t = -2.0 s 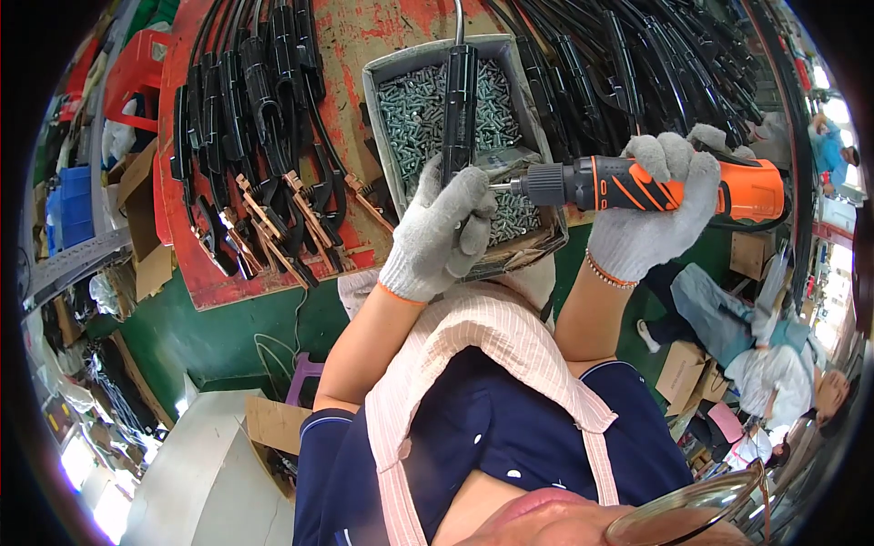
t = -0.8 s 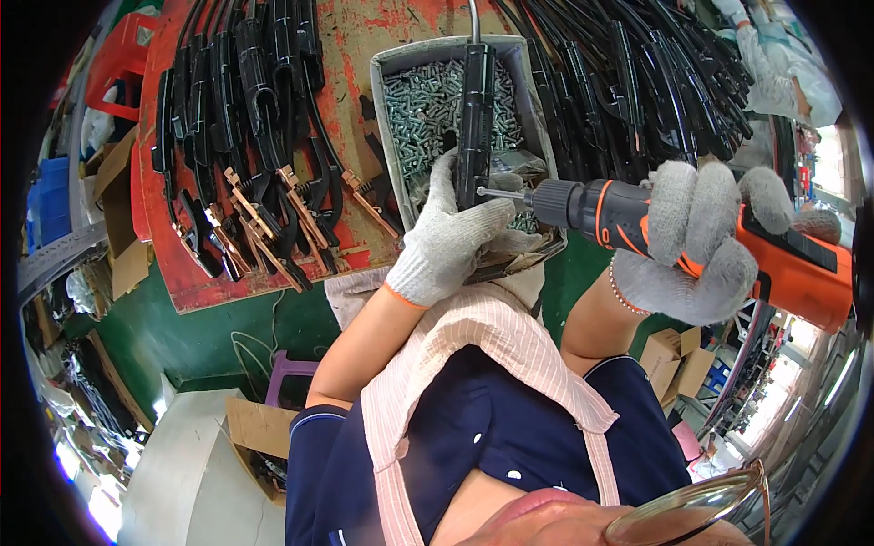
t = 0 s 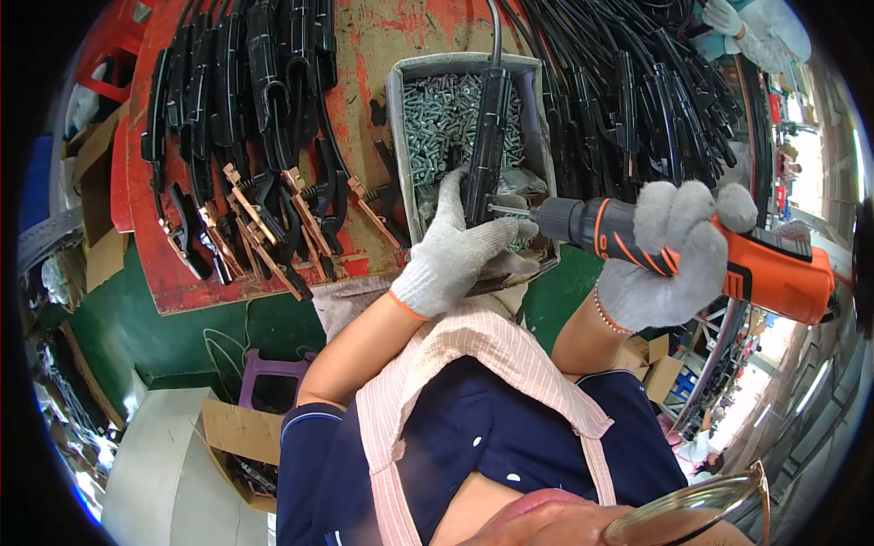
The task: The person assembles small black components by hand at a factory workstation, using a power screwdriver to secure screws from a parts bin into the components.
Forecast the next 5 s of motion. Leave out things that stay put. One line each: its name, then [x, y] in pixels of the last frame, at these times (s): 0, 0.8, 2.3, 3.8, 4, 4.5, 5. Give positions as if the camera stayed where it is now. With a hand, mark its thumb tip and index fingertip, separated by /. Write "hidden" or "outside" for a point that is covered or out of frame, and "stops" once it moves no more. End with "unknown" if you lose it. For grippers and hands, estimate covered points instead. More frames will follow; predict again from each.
orange and black power screwdriver: [683, 248] [704, 336] [505, 96] stops
black electrode holder with cable: [488, 150] [594, 142] hidden hidden hidden hidden hidden
left hand: [518, 226]/[469, 175] [621, 205]/[581, 152] [457, 206]/[289, 26] [551, 360]/[475, 145] [540, 351]/[511, 212] [558, 351]/[552, 247] [544, 307]/[503, 190]
right hand: [693, 231]/[738, 203] [728, 337]/[743, 344] [409, 116]/[365, 121] [489, 197]/[429, 213] [504, 253]/[461, 251] [508, 259]/[483, 236] [507, 245]/[472, 247]

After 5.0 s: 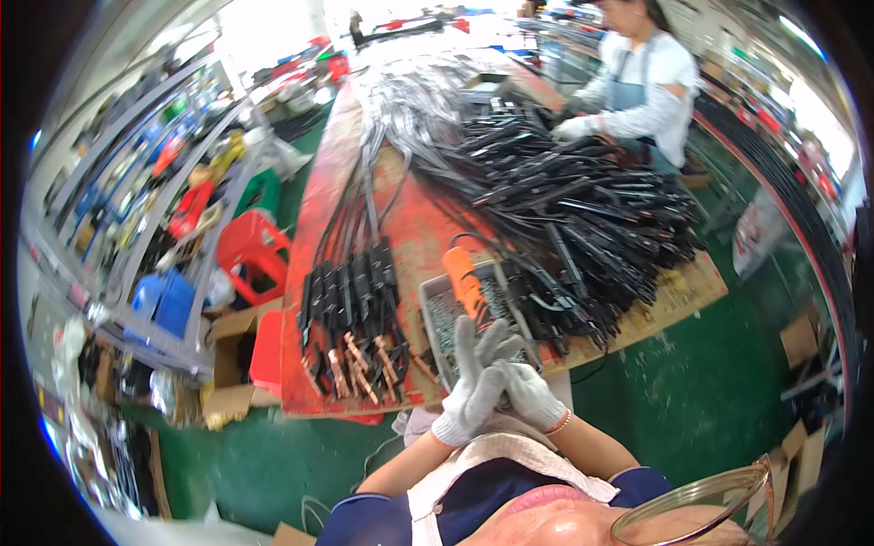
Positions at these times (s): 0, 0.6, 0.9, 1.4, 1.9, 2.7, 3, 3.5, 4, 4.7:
black electrode holder with cable: [377, 273] [377, 273] [377, 273] [377, 273] [386, 267] [362, 282] [368, 270] [391, 261] [423, 205] [438, 247]
left hand: [501, 376]/[462, 320] [528, 384]/[492, 317] [520, 362]/[494, 309] [401, 394]/[379, 373] [424, 368]/[400, 350] [398, 376]/[387, 364] [406, 369]/[394, 362] [378, 323]/[367, 317] [393, 238]/[383, 222] [412, 232]/[401, 219]
right hand: [498, 364]/[485, 377] [501, 358]/[492, 369] [499, 352]/[490, 349] [386, 276]/[396, 252] [378, 281]/[402, 254] [355, 288]/[370, 267] [365, 270]/[379, 264] [371, 251]/[375, 258] [415, 167]/[406, 184] [427, 200]/[420, 216]

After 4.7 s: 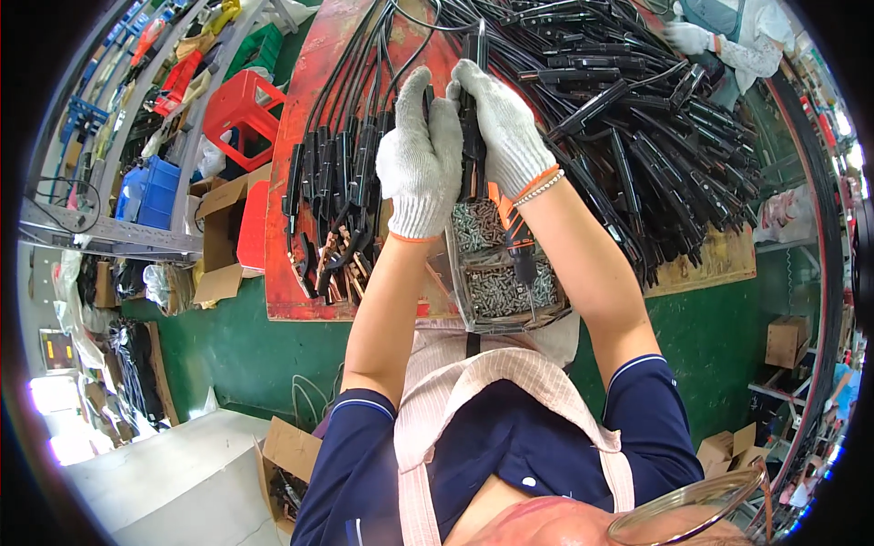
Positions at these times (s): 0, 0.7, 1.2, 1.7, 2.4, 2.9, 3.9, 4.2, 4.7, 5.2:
orange and black power screwdriver: [513, 225] [513, 225] [506, 189] [496, 186] [508, 188] [687, 297] [657, 282] [671, 304] [651, 294] [646, 297]
black electrode holder with cable: [472, 130] [473, 184] [475, 193] [469, 209] [475, 208] [472, 195] [478, 199] [482, 202] [486, 204] [488, 212]
left hand: [440, 107]/[425, 85] [497, 226]/[496, 209] [498, 241]/[491, 231] [494, 241]/[492, 240] [502, 253]/[498, 245] [487, 242]/[494, 215] [493, 249]/[492, 218] [499, 248]/[498, 227] [507, 248]/[498, 235] [455, 217]/[501, 243]
right hand: [468, 66]/[453, 85] [474, 196]/[495, 144] [519, 245]/[542, 207] [492, 212]/[522, 178] [495, 209]/[523, 175] [747, 331]/[767, 274] [647, 271]/[703, 247] [672, 290]/[742, 280] [659, 281]/[712, 265] [681, 298]/[741, 275]

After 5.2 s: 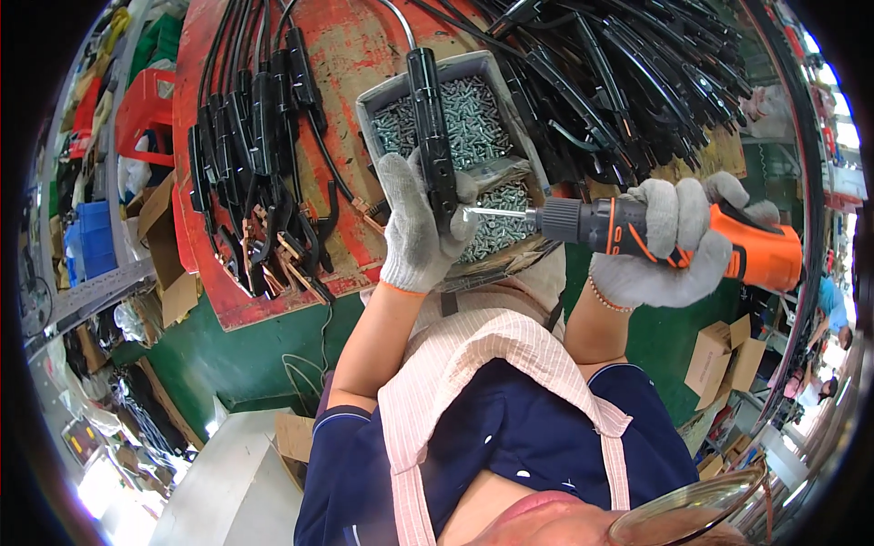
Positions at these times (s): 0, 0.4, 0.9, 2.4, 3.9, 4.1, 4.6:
orange and black power screwdriver: [669, 235] [652, 244] [658, 255] [641, 210] [631, 149] [660, 153] [657, 173]
black electrode holder with cable: [433, 136] [435, 139] [442, 139] [441, 137] [392, 129] [433, 133] [442, 132]
left hand: [389, 154]/[457, 172] [391, 155]/[459, 167] [398, 154]/[461, 171] [387, 156]/[445, 137] [432, 203]/[418, 149] [473, 186]/[449, 154] [483, 184]/[447, 153]
right hand: [715, 238]/[777, 209] [669, 251]/[774, 227] [673, 267]/[781, 234] [603, 174]/[709, 105] [636, 120]/[665, 85] [700, 121]/[713, 96] [696, 144]/[712, 109]

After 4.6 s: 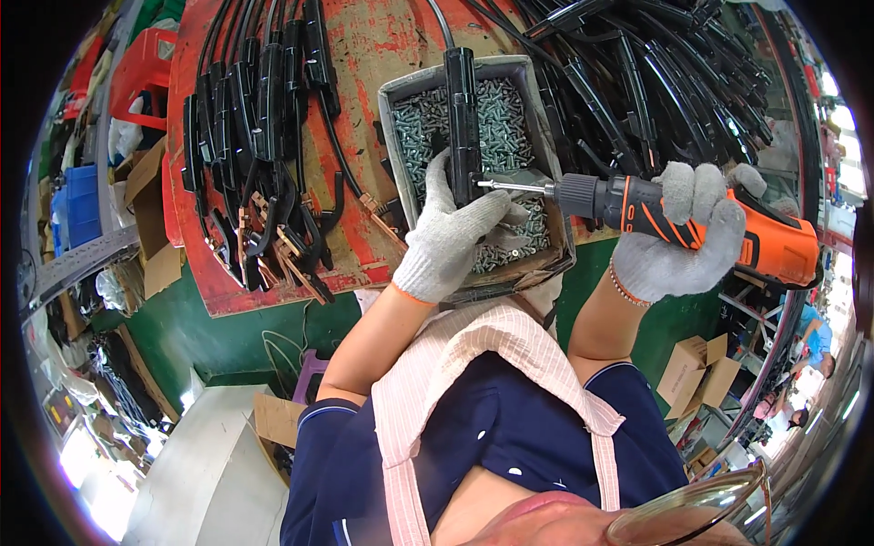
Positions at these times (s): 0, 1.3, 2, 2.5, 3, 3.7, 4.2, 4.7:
orange and black power screwdriver: [683, 221] [672, 208] [735, 312] [738, 322] [492, 129] [491, 92] stops
black electrode holder with cable: [464, 134] [476, 133] [485, 123] [596, 126] hidden hidden hidden hidden
black electrode holder with cable: [320, 55] [320, 55] [320, 55] [320, 55] [323, 47] [326, 22] [347, 90] [372, 97]
left hand: [502, 196]/[465, 154] [511, 201]/[466, 162] [551, 202]/[511, 155] [649, 225]/[636, 146] [397, 205]/[393, 194] [393, 189]/[375, 188] [281, 169]/[270, 125] [311, 102]/[287, 68]
right hand: [730, 211]/[749, 176] [678, 185]/[792, 164] [764, 312]/[792, 315] [773, 318]/[790, 322] [473, 96]/[504, 38] outside/[330, 14] [306, 40]/[312, 63] [331, 8]/[337, 22]

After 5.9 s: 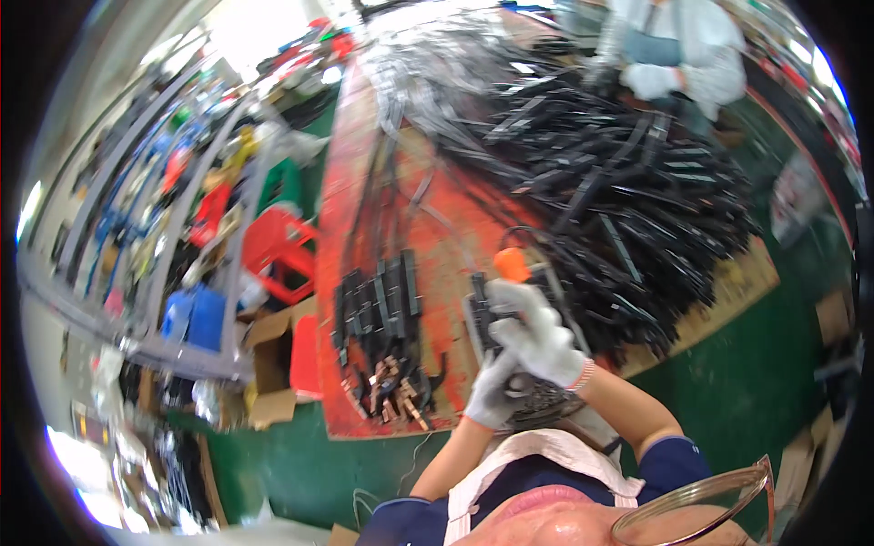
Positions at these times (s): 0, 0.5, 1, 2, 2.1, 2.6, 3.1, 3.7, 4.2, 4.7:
orange and black power screwdriver: [516, 277] [516, 277] [516, 277] [528, 301] [528, 298] [541, 293] [704, 338] [666, 361] [656, 358] [669, 346]
black electrode holder with cable: [485, 317] [497, 307] [482, 302] [490, 316] [491, 313] [495, 323] [498, 312] [502, 316] stops
left hand: [523, 350]/[521, 348] [525, 363]/[523, 354] [514, 359]/[516, 354] [519, 345]/[521, 341] [518, 342]/[520, 339] [528, 361]/[521, 343] [521, 338]/[526, 347] [516, 336]/[526, 352] [514, 337]/[525, 335] [499, 334]/[536, 356]
right hand: [500, 327]/[502, 287] [487, 337]/[483, 303] [466, 352]/[458, 322] [519, 319]/[529, 280] [523, 321]/[537, 278] [530, 318]/[550, 270] [742, 332]/[748, 280] [662, 348]/[725, 305] [647, 352]/[670, 304] [680, 323]/[689, 301]

